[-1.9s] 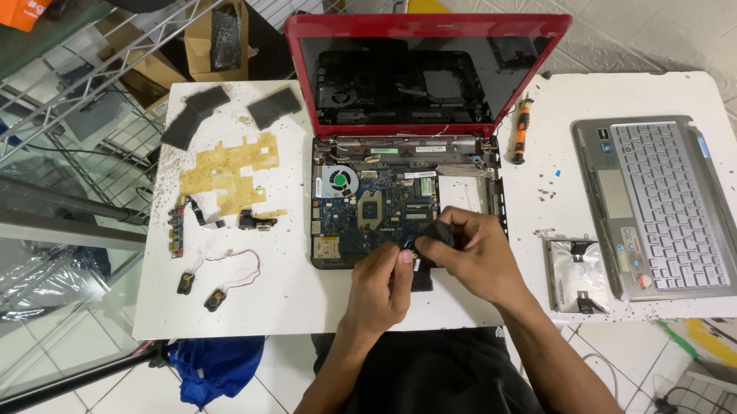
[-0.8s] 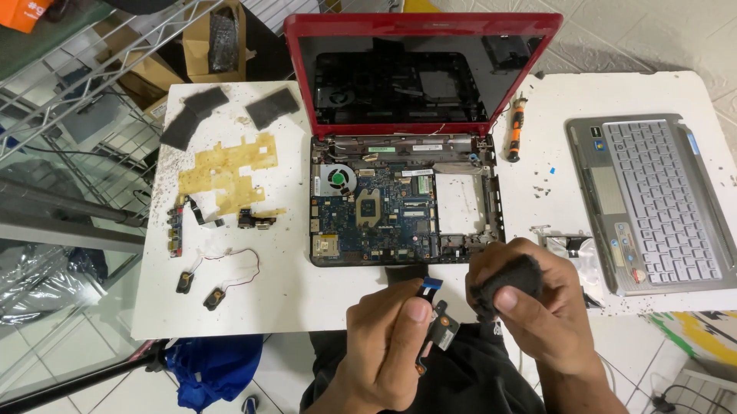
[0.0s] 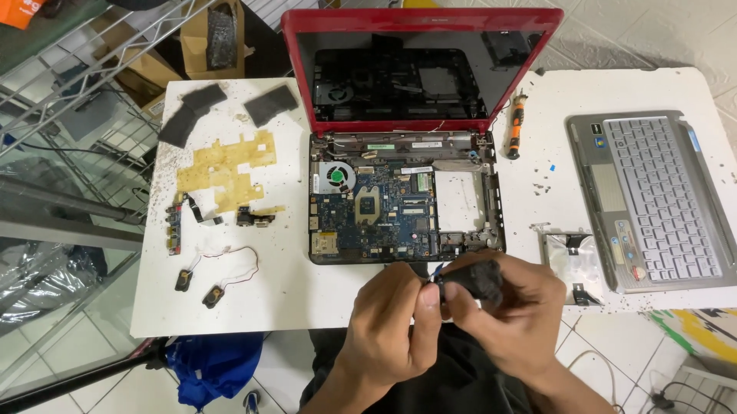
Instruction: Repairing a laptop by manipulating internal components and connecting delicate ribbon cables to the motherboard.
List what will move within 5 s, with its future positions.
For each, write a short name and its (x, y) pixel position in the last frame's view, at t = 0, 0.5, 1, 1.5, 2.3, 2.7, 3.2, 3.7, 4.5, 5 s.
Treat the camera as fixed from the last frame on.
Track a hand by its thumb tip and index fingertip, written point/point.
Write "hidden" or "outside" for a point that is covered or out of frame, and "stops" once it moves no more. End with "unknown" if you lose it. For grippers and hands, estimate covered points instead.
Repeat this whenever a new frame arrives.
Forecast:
black foam pad: (473, 282) (452, 261) (451, 225) (478, 234) (502, 233) (465, 229) (464, 227) (447, 228) (452, 226) (463, 234)
small circuit board with ribbon cable: (438, 287) (419, 259) (418, 243) (429, 247) (432, 242) (427, 232) (434, 232) (424, 226) (427, 235) (434, 243)
left hand: (429, 294)/(415, 319) (412, 268)/(408, 284) (412, 250)/(421, 266) (410, 240)/(428, 264) (421, 242)/(420, 261) (417, 237)/(431, 257) (430, 242)/(440, 260) (414, 235)/(430, 256) (422, 243)/(430, 257) (416, 240)/(431, 259)
right hand: (444, 283)/(445, 288) (423, 268)/(433, 265) (432, 229)/(437, 236) (455, 237)/(449, 239) (482, 238)/(455, 235) (447, 242)/(457, 236) (448, 238)/(464, 246) (437, 246)/(452, 242) (440, 247)/(446, 244) (443, 245)/(451, 237)

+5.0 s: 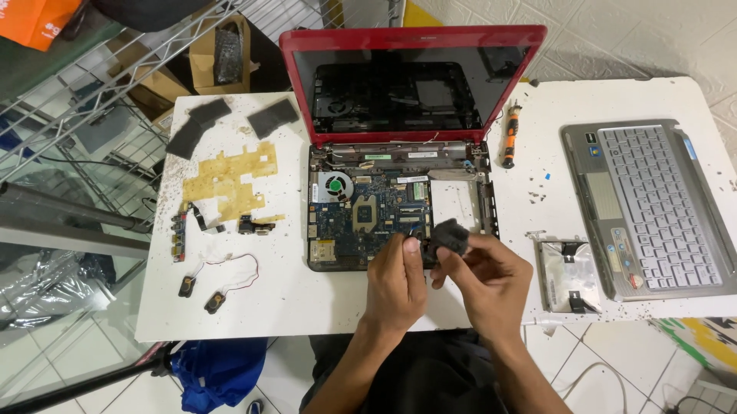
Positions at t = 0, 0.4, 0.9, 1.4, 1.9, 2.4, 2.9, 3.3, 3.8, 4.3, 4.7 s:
black foam pad: (449, 238) (441, 235) (441, 239) (441, 240) (447, 230) (490, 189) (471, 124) (429, 145) (421, 143) (431, 137) (451, 135)
small circuit board with ribbon cable: (424, 247) (420, 242) (421, 243) (420, 241) (424, 240) (425, 251) (422, 175) (410, 162) (402, 164) (407, 158) (420, 151)
left hand: (406, 244)/(421, 262) (414, 250)/(423, 267) (413, 252)/(421, 271) (413, 249)/(421, 267) (415, 248)/(424, 265) (408, 251)/(421, 274) (420, 178)/(414, 198) (409, 159)/(397, 182) (402, 168)/(393, 181) (398, 159)/(393, 164) (413, 152)/(417, 158)
right hand: (430, 249)/(438, 240) (433, 249)/(444, 249) (427, 247)/(441, 258) (427, 254)/(442, 265) (432, 243)/(448, 256) (473, 201)/(492, 218) (464, 131)/(470, 136) (420, 152)/(422, 159) (412, 155)/(415, 161) (424, 145)/(421, 151) (447, 137)/(440, 138)

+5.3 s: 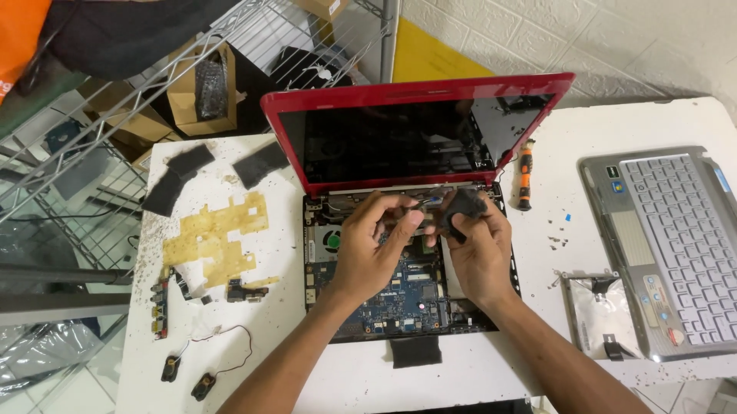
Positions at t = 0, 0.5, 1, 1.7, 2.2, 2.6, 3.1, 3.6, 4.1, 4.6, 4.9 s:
black foam pad: (463, 208) (457, 204) (461, 195) (436, 200) (431, 212) (449, 196) (440, 207) (441, 209) (439, 220) (453, 205) (435, 208)
small circuit board with ribbon cable: (421, 212) (422, 209) (417, 209) (419, 218) (423, 231) (427, 224) (424, 227) (426, 225) (422, 235) (419, 225) (416, 219)
left hand: (416, 213)/(418, 199) (420, 219)/(421, 199) (423, 222)/(419, 197) (424, 229)/(414, 209) (431, 236)/(410, 220) (433, 238)/(409, 229) (427, 229)/(421, 200) (430, 234)/(430, 205) (432, 237)/(424, 208) (433, 233)/(425, 222) (434, 231)/(416, 201)
right hand: (454, 213)/(450, 215) (440, 215)/(448, 216) (454, 207)/(456, 201) (440, 205)/(441, 196) (429, 223)/(431, 212) (454, 205)/(459, 199) (450, 221)/(452, 214) (447, 214)/(453, 214) (443, 227)/(452, 224) (455, 212)/(474, 205) (448, 216)/(439, 205)

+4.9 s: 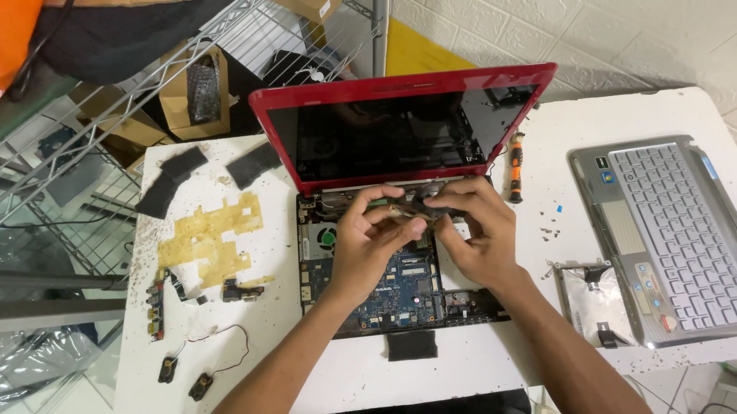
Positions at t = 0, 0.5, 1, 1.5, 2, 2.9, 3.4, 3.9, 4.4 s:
black foam pad: (426, 201) (434, 202) (437, 208) (437, 208) (416, 211) (424, 214) (433, 210) (443, 205) (439, 215)
small circuit board with ribbon cable: (408, 213) (406, 199) (412, 209) (411, 212) (399, 227) (392, 237) (392, 234) (423, 221) (417, 223)
left hand: (426, 224)/(408, 196) (416, 219)/(405, 182) (415, 224)/(406, 211) (411, 225)/(409, 213) (417, 227)/(415, 214) (411, 228)/(415, 223) (408, 230)/(412, 216) (407, 227)/(415, 237) (404, 221)/(415, 237)
right hand: (439, 209)/(430, 198) (433, 211)/(442, 194) (447, 200)/(435, 202) (439, 202)/(425, 209) (425, 211)/(412, 224) (436, 209)/(417, 227) (450, 202)/(430, 217) (465, 191)/(437, 207) (457, 204)/(430, 223)

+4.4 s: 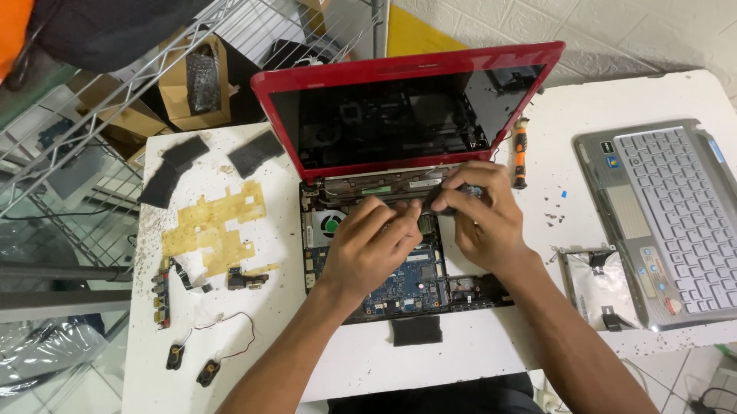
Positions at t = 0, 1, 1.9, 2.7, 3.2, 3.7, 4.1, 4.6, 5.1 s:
black foam pad: (441, 199) (431, 202) (439, 205) (440, 211) (439, 198) (432, 210) (437, 210) (443, 211) (435, 210)
left hand: (406, 205)/(417, 221) (418, 215)/(424, 207) (426, 214)/(429, 209) (416, 208)/(421, 201) (411, 206)/(417, 202) (415, 210)/(423, 205) (419, 210)/(427, 204) (426, 221)/(438, 208) (422, 222)/(424, 215)
right hand: (460, 187)/(433, 207) (438, 200)/(429, 198) (444, 204)/(433, 206) (450, 207)/(437, 212) (452, 193)/(439, 188) (448, 208)/(432, 212) (451, 206)/(436, 213) (453, 205)/(438, 209) (442, 209)/(429, 205)

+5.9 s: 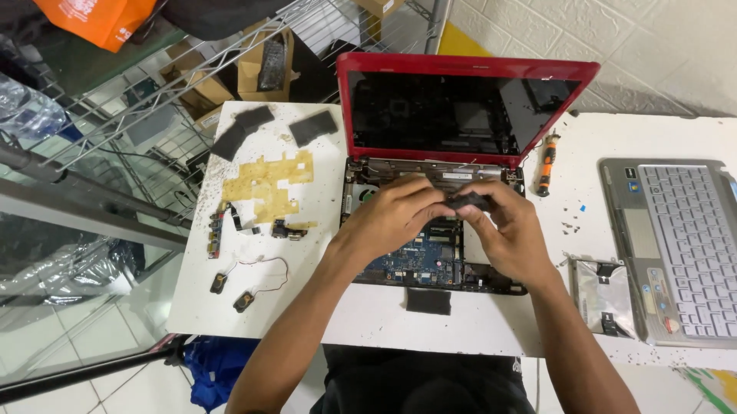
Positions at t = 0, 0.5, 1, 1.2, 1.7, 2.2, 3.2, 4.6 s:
black foam pad: (468, 202) (456, 233) (454, 213) (453, 210) (453, 215) (454, 218) (455, 216) (461, 216)
left hand: (451, 210)/(444, 208) (445, 248)/(440, 242) (439, 226)/(433, 220) (436, 223)/(433, 217) (437, 226)/(438, 217) (438, 225)/(437, 218) (429, 221)/(427, 219) (433, 229)/(437, 220)
right hand: (465, 206)/(455, 195) (454, 237)/(440, 230) (453, 214)/(443, 211) (453, 210)/(442, 209) (454, 218)/(440, 213) (453, 222)/(437, 212) (455, 220)/(445, 208) (459, 216)/(446, 206)

